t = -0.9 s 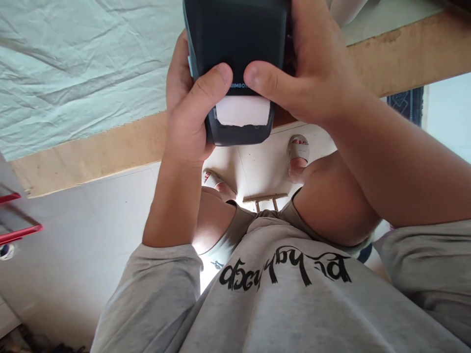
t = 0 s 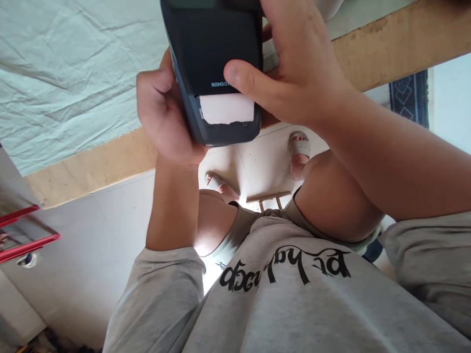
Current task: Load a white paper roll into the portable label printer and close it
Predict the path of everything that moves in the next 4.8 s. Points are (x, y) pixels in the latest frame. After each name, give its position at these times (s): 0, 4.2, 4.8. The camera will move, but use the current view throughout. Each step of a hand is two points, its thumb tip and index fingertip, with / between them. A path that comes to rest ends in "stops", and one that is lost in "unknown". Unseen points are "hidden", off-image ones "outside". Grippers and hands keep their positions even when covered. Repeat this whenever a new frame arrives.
white paper roll with jagged edge: (329, 8) (218, 43) (228, 79)
left hand: (175, 64)/(187, 82) (169, 39)/(197, 37) (222, 95)/(194, 10)
right hand: (266, 58)/outside (225, 53)/(205, 27) outside

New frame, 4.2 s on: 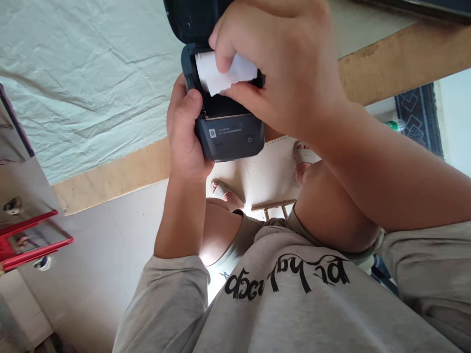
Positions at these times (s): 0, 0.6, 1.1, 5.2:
white paper roll with jagged edge: (224, 72) (232, 105) (236, 132) hidden
left hand: (185, 80)/(207, 74) (227, 121)/(204, 54) (216, 113)/(201, 56) (187, 79)/(213, 81)
right hand: (231, 82)/(214, 61) (266, 33)/(257, 36) (242, 90)/(228, 42) unknown

